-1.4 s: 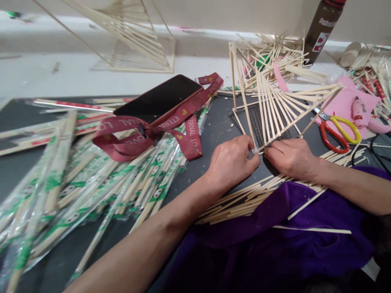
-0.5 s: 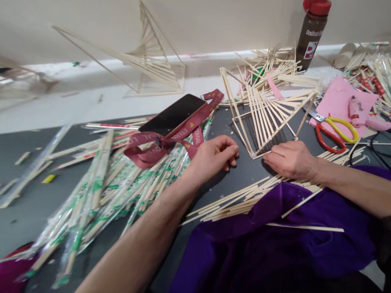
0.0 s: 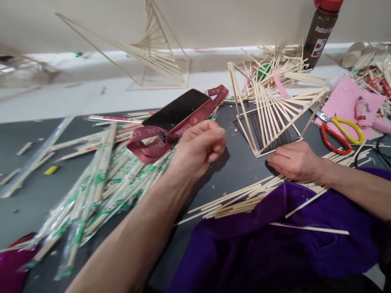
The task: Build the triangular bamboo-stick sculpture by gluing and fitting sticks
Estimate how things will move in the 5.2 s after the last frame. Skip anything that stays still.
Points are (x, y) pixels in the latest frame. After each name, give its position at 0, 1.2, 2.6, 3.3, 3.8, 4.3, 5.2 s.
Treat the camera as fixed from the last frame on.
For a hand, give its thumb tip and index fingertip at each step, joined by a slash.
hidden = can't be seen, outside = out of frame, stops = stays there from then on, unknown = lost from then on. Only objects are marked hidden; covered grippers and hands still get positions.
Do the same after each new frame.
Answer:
triangular bamboo-stick sculpture: (270, 111) (270, 111) (270, 111) (268, 111) (263, 116) (262, 113) (259, 112)
left hand: (232, 136)/(222, 143) (237, 132)/(238, 132) (263, 166)/(253, 172) (259, 155)/(253, 146) (250, 148)/(248, 149) (243, 144)/(240, 143) (240, 141)/(237, 141)
right hand: (272, 162)/(274, 163) (272, 164)/(275, 165) (338, 123)/(328, 127) (304, 139)/(301, 131) (296, 144)/(292, 136) (296, 140)/(291, 140) (292, 148)/(287, 148)

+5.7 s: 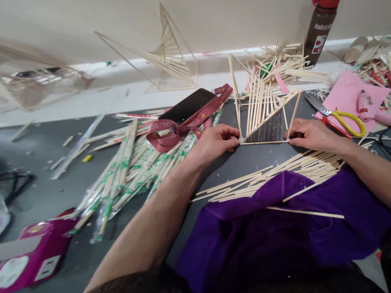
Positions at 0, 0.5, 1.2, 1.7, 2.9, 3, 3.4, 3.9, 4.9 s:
left hand: (241, 143)/(241, 137) (242, 144)/(239, 140) (240, 138)/(241, 133) (244, 137)/(243, 135) (234, 129)/(225, 148) (237, 138)/(233, 146) (243, 151)/(242, 145) (250, 149)/(248, 145) (247, 148)/(248, 142)
right hand: (291, 141)/(288, 141) (291, 141)/(288, 140) (293, 139)/(289, 137) (294, 135)/(288, 135) (294, 135)/(295, 139) (295, 135)/(295, 138) (294, 134)/(294, 138) (280, 153)/(278, 154) (266, 143)/(272, 146)

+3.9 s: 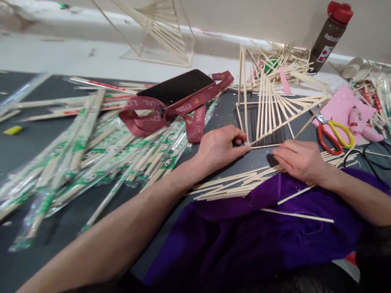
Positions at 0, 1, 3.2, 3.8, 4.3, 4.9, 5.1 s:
triangular bamboo-stick sculpture: (271, 106) (269, 105) (261, 107) (260, 106) (257, 109) (261, 109) (263, 106)
right hand: (279, 155)/(275, 156) (264, 143)/(268, 147) (287, 145)/(284, 146) (285, 144)/(282, 145) (280, 150)/(278, 152) (283, 148)/(281, 148) (283, 148)/(281, 148)

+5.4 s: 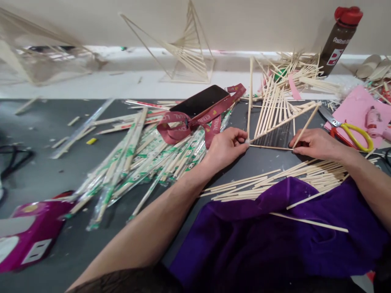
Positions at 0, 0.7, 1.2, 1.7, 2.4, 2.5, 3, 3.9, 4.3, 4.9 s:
triangular bamboo-stick sculpture: (274, 111) (272, 108) (273, 108) (272, 110) (273, 110) (273, 110) (278, 111) (276, 111) (283, 111) (277, 111)
pink hot glue gun: (377, 123) (377, 123) (377, 123) (377, 123) (377, 123) (377, 123) (386, 123) outside outside outside
right hand: (294, 149)/(291, 151) (297, 148)/(295, 147) (295, 144)/(295, 147) (292, 144)/(292, 146) (376, 129)/(371, 124) (373, 135)/(373, 126) (384, 129)/(381, 122) outside (386, 124)/(379, 119) (377, 129)/(369, 126)

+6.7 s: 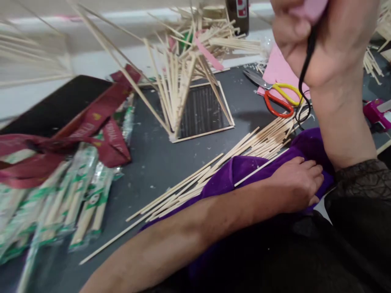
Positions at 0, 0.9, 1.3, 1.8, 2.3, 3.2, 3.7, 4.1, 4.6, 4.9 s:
triangular bamboo-stick sculpture: (180, 90) (180, 90) (175, 81) (174, 80) (170, 79) (168, 80) stops
pink hot glue gun: (310, 10) (258, 80) (253, 88) (250, 90) (248, 92) stops
left hand: (321, 200)/(325, 181) (226, 117)/(223, 109) (221, 111)/(225, 112) stops
right hand: outside (266, 91)/(269, 98) (255, 101)/(261, 107) (252, 104)/(260, 111) (251, 106)/(259, 110) (248, 109)/(262, 110) (250, 109)/(264, 112) (251, 107)/(264, 112) (250, 110)/(258, 111) (250, 109)/(260, 112)

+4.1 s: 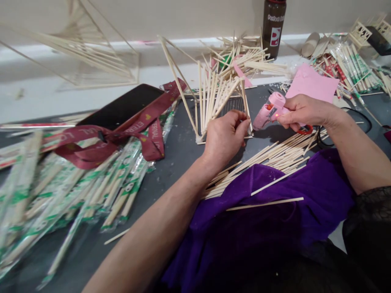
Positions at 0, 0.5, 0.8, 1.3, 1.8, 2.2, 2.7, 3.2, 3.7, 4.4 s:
left hand: (247, 122)/(249, 123) (248, 122)/(249, 123) (247, 122)/(249, 123) (248, 126)/(247, 123) (246, 138)/(245, 133) (247, 129)/(247, 126) stops

